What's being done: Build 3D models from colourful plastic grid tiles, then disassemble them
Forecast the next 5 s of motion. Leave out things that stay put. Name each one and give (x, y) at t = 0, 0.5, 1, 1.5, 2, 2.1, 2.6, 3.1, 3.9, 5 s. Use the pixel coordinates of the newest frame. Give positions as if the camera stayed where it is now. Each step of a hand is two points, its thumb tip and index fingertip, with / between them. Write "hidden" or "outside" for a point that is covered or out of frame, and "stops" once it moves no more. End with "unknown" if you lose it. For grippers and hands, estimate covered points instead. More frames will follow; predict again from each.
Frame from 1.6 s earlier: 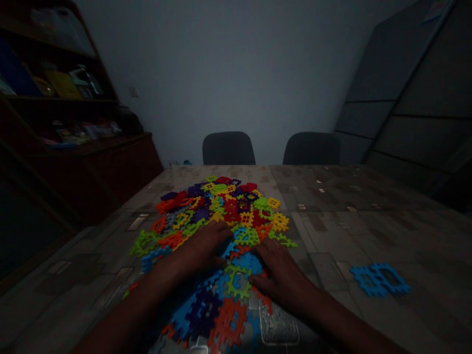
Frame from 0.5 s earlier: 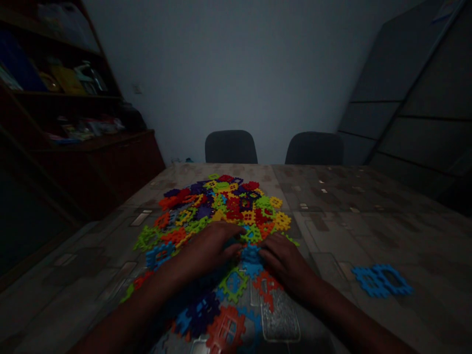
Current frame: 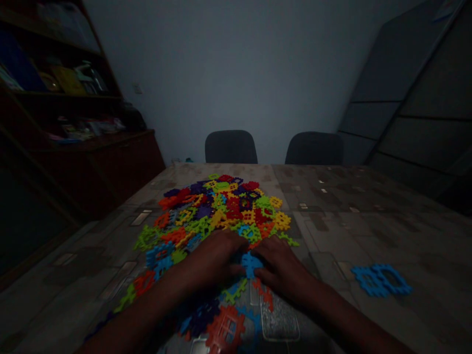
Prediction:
solid blue square tile: (251, 264) (253, 261) (249, 261) (248, 255) (225, 247) (223, 246) (223, 243) (222, 246) (364, 294) (395, 325)
blue lattice tile: hidden hidden hidden (214, 220) (208, 217) (208, 218) (212, 219) (211, 218) (274, 249) (370, 281)
left hand: (241, 271)/(249, 251) (230, 260)/(242, 229) (216, 242)/(228, 216) (214, 230)/(218, 203) (205, 227)/(210, 199) (207, 227)/(211, 200) (209, 225)/(212, 200) (215, 226)/(213, 200) (273, 260)/(280, 225) (368, 297)/(373, 259)
right hand: (257, 269)/(252, 260) (257, 278)/(250, 257) (249, 275)/(251, 256) (250, 267)/(250, 253) (221, 260)/(228, 232) (220, 257)/(227, 233) (219, 254)/(227, 230) (216, 257)/(225, 225) (370, 314)/(350, 261) (401, 345)/(393, 293)

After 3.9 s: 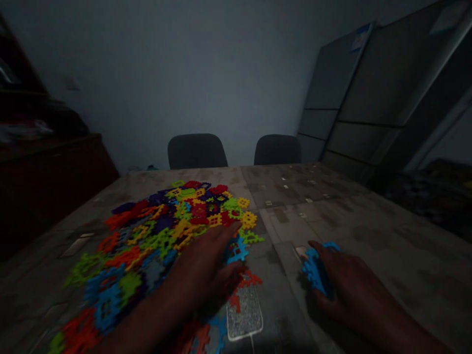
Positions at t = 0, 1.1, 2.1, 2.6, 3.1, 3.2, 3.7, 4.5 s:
solid blue square tile: (313, 272) (339, 292) (337, 282) stops
blue lattice tile: (237, 250) (320, 260) (314, 253) (317, 252) stops
left hand: (236, 261)/(242, 226) (319, 275)/(322, 241) (305, 262)/(312, 238) (308, 261)/(316, 238) stops
right hand: (319, 289)/(304, 247) (343, 307)/(337, 266) (339, 251)/(334, 237) (332, 249)/(321, 239) (332, 248)/(321, 238) (332, 248)/(322, 238) (338, 244)/(328, 236) (224, 269)/(215, 277)

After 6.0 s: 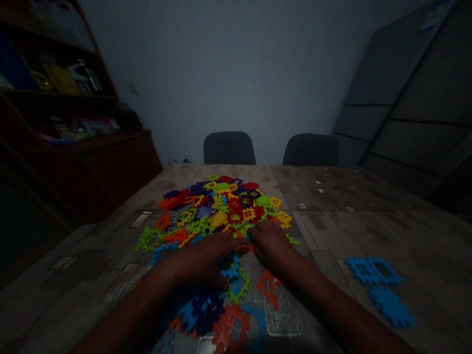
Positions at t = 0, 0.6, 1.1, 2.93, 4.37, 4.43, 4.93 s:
blue grid tile: hidden (256, 235) (266, 259) (358, 264) (363, 270) stops
blue tile with arched opening: (231, 268) (227, 274) (230, 277) (274, 258) (394, 268) (395, 269) (383, 269)
left hand: (220, 290)/(246, 245) (211, 284)/(238, 257) (217, 286)/(240, 255) (266, 268)/(267, 241) (384, 273)/(373, 249) (368, 265)/(362, 245) (349, 277)/(357, 272)
right hand: (254, 243)/(251, 241) (265, 232)/(255, 227) (276, 265)/(263, 256) (360, 270)/(365, 247) (419, 262)/(400, 252) (414, 265)/(395, 256) (402, 267)/(383, 259)

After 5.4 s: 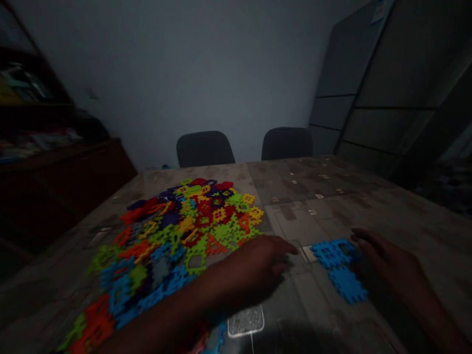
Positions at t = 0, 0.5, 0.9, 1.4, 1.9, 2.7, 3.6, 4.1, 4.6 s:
blue tile with arched opening: hidden (212, 330) (221, 318) hidden hidden (246, 284) (252, 298) (240, 305) (240, 304)
lime green square frame tile: hidden hidden (205, 282) (216, 287) (219, 284) stops
left hand: (280, 265)/(294, 252) outside/(205, 305) (179, 291)/(190, 274) (172, 287)/(185, 264) (176, 303)/(198, 263) (152, 306)/(196, 282) unknown
right hand: (359, 240)/(350, 232) (242, 322)/(231, 308) (233, 325)/(219, 298) (240, 305)/(225, 294) (230, 304)/(217, 297) (266, 300)/(250, 278) (272, 311)/(248, 284) (258, 318)/(237, 276) (266, 278)/(253, 260)

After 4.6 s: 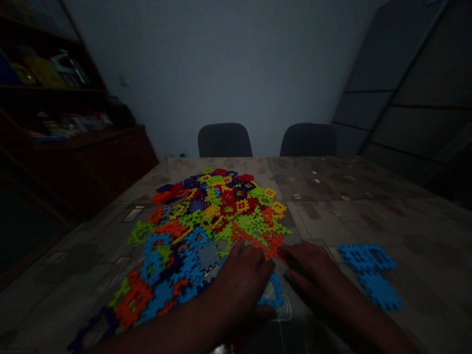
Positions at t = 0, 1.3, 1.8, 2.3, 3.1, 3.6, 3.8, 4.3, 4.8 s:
blue tile with arched opening: (271, 291) (216, 222) (217, 223) (211, 216) (231, 241) (237, 251) (244, 253) (291, 254) (382, 250)
blue four-pane window tile: (223, 278) (223, 278) (220, 276) (262, 286) (268, 290) (334, 255) (356, 252) stops
left hand: (272, 322)/(273, 275) (218, 229)/(212, 214) (216, 231)/(212, 215) (216, 223)/(208, 209) (231, 251)/(231, 231) (236, 259)/(237, 233) (244, 259)/(248, 234) (293, 263)/(295, 243) (388, 265)/(369, 240)
right hand: (291, 271)/(278, 253) (251, 294)/(238, 277) (237, 287)/(224, 269) (277, 273)/(264, 258) (281, 304)/(262, 278) (341, 271)/(326, 247) (366, 263)/(351, 241) (373, 257)/(358, 238) (417, 228)/(402, 221)

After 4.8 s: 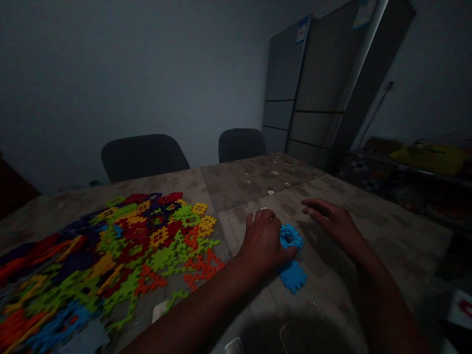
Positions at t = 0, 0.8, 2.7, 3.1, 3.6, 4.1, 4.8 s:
dark purple window tile: hidden hidden outside (145, 331) (133, 348) hidden hidden
left hand: (294, 250)/(281, 231) (259, 259)/(261, 247) unknown
right hand: (306, 209)/(300, 205) (300, 230)/(304, 243) outside (151, 325)/(145, 328) (145, 330)/(137, 348) unknown

